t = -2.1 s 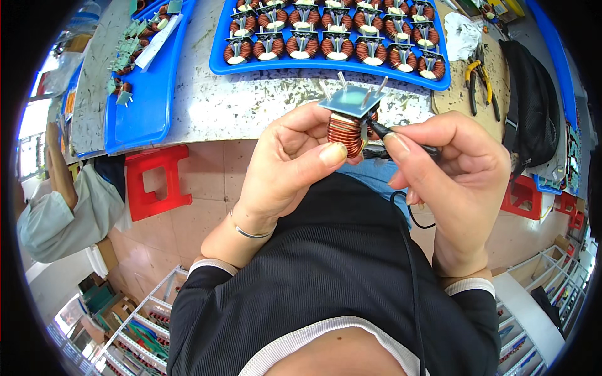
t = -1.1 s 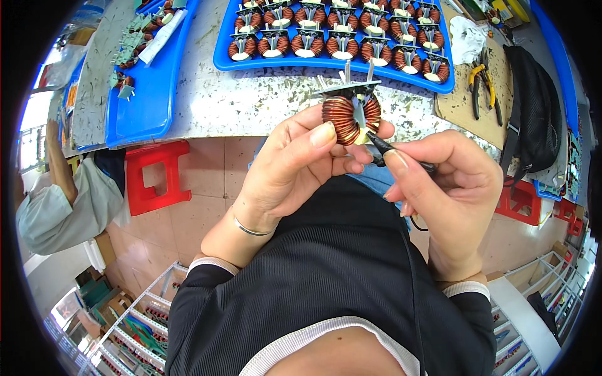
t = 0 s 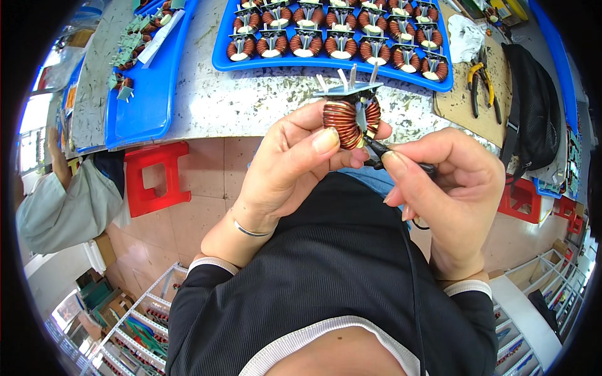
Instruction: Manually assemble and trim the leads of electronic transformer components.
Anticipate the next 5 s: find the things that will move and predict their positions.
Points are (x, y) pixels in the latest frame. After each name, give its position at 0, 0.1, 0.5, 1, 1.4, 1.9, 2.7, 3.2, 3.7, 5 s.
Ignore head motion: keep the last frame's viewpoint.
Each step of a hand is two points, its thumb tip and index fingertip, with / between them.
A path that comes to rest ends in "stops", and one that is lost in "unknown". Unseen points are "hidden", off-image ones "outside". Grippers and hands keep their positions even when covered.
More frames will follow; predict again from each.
copper toroidal coil with green base board: (351, 118) (352, 118) (352, 117) (352, 119) (356, 124) (351, 122) (342, 91) (349, 74) (348, 83) (309, 28)
black glue piping bag: (397, 158) (398, 158) (400, 159) (409, 151) (406, 148) (399, 143) (502, 125) (435, 106) (397, 98) (493, 128)
left hand: (331, 128)/(360, 101) (330, 129)/(360, 101) (326, 129)/(363, 103) (312, 121)/(368, 113) (333, 140)/(362, 113) (344, 151)/(353, 106) (293, 90)/(372, 100) (322, 80)/(363, 73) (339, 106)/(348, 76) (264, 38)/(338, 26)
right hand: (396, 160)/(401, 154) (396, 160)/(401, 154) (397, 160)/(401, 153) (411, 148)/(414, 144) (399, 147)/(406, 141) (397, 148)/(402, 140) (523, 126)/(503, 103) (439, 107)/(443, 94) (391, 101)/(393, 87) (501, 129)/(490, 101)

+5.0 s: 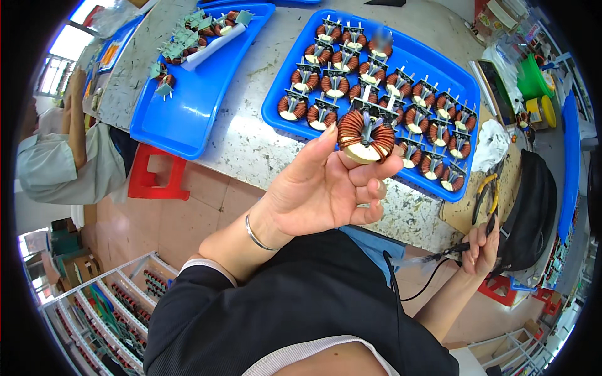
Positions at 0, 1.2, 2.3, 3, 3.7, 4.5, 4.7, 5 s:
copper toroidal coil with green base board: (366, 133) (384, 180) (386, 181) (380, 180) (357, 147) (344, 148) (345, 148) (358, 153)
black glue piping bag: (485, 233) (433, 207) (427, 208) (428, 204) (471, 235) (465, 232) (477, 242) (479, 245)
left hand: (323, 124)/(391, 142) (374, 220)/(375, 158) (377, 208)/(391, 165) (372, 197)/(386, 171) (307, 126)/(385, 168) (285, 134)/(378, 167) (287, 137)/(380, 166) (295, 147)/(378, 163)
right hand: (491, 237)/(491, 209) (430, 212)/(439, 201) (423, 208)/(429, 200) (425, 202)/(429, 197) (483, 228)/(481, 223) (475, 227)/(474, 221) (492, 231)/(488, 224) (495, 234)/(491, 231)

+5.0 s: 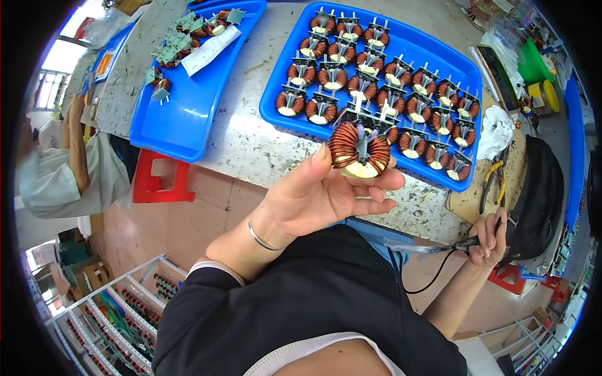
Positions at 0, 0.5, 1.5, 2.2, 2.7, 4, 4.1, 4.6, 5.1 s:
copper toroidal coil with green base board: (360, 147) (401, 109) (460, 46) (431, 55) (407, 63) stops
copper toroidal coil with green base board: hidden hidden hidden hidden hidden (298, 154) (349, 164) (380, 215) (375, 212)
black glue piping bag: (487, 235) (485, 241) (482, 246) (482, 247) (480, 244) (480, 212) (470, 222) (437, 245) (435, 228)
left hand: (295, 143)/(381, 155) (390, 144)/(375, 97) (423, 43)/(388, 11) (406, 55)/(387, 32) (264, 9)/(232, 19) (245, 149)/(302, 122) (303, 158)/(364, 152) (349, 225)/(392, 188) (338, 225)/(390, 191)
right hand: (504, 223)/(499, 221) (504, 232)/(501, 226) (500, 237)/(497, 231) (500, 236)/(497, 230) (504, 231)/(499, 226) (484, 229)/(486, 191) (465, 243)/(474, 197) (433, 254)/(444, 236) (418, 245)/(439, 213)

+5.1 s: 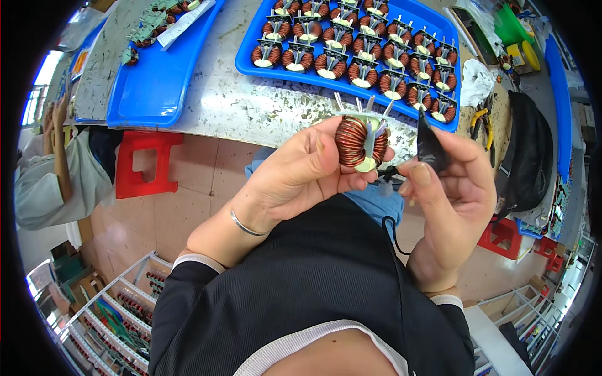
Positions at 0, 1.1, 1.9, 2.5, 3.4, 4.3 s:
copper toroidal coil with green base board: (362, 140) (388, 137) (360, 129) (356, 117) (340, 121) (380, 140)
black glue piping bag: (431, 150) (426, 119) (441, 145) (430, 148) (421, 158) (447, 150)
left hand: (324, 142)/(375, 127) (353, 132)/(370, 119) (358, 150)/(361, 107) (362, 146)/(338, 107) (348, 143)/(339, 113) (377, 147)/(375, 126)
right hand: (416, 170)/(432, 135) (417, 142)/(429, 101) (433, 161)/(432, 134) (427, 156)/(421, 139) (426, 158)/(432, 145) (476, 142)/(482, 143)

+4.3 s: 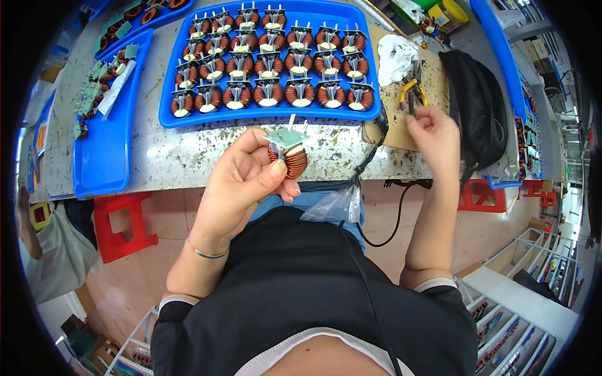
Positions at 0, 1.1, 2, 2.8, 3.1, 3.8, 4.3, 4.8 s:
copper toroidal coil with green base board: (287, 153) (293, 154) (251, 171) (271, 175) (272, 179) (278, 167) (279, 176) (267, 140)
cutting pliers with black and orange handles: (414, 94) (454, 117) (285, 196) (322, 178) (324, 182) (332, 177) (333, 176) (391, 133)
left hand: (279, 162)/(283, 141) (272, 173)/(283, 143) (288, 198)/(231, 148) (230, 209)/(290, 152) (233, 210)/(289, 154) (240, 184)/(296, 144) (251, 208)/(291, 146) (267, 164)/(271, 123)
right hand: (411, 116)/(419, 115) (490, 176)/(471, 152) (310, 200)/(309, 161) (349, 174)/(336, 141) (349, 179)/(338, 150) (345, 179)/(339, 149) (351, 176)/(342, 143) (371, 148)/(377, 125)

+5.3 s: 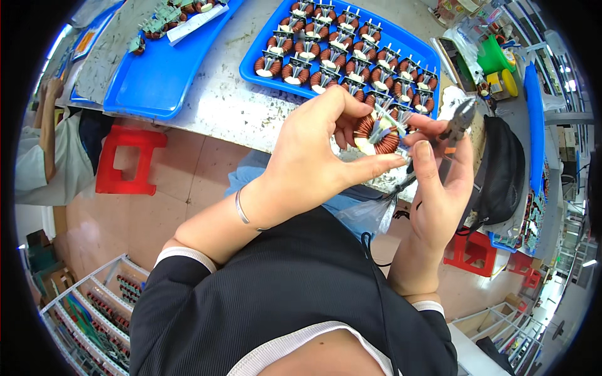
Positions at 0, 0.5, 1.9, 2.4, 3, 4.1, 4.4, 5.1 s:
copper toroidal coil with green base board: (378, 133) (397, 117) (504, 27) (481, 6) outside stops
cutting pliers with black and orange handles: (451, 137) (448, 110) (538, 33) (525, 19) (518, 17) stops
left hand: (383, 163)/(364, 117) (394, 134)/(391, 94) (498, 22)/(481, 11) (479, 3)/outside outside (471, 1)/outside outside outside
right hand: (415, 145)/(432, 126) (433, 122)/(438, 103) (525, 22)/(521, 21) (504, 11)/(506, 11) (487, 10)/(500, 4) (483, 9)/(499, 5) stops

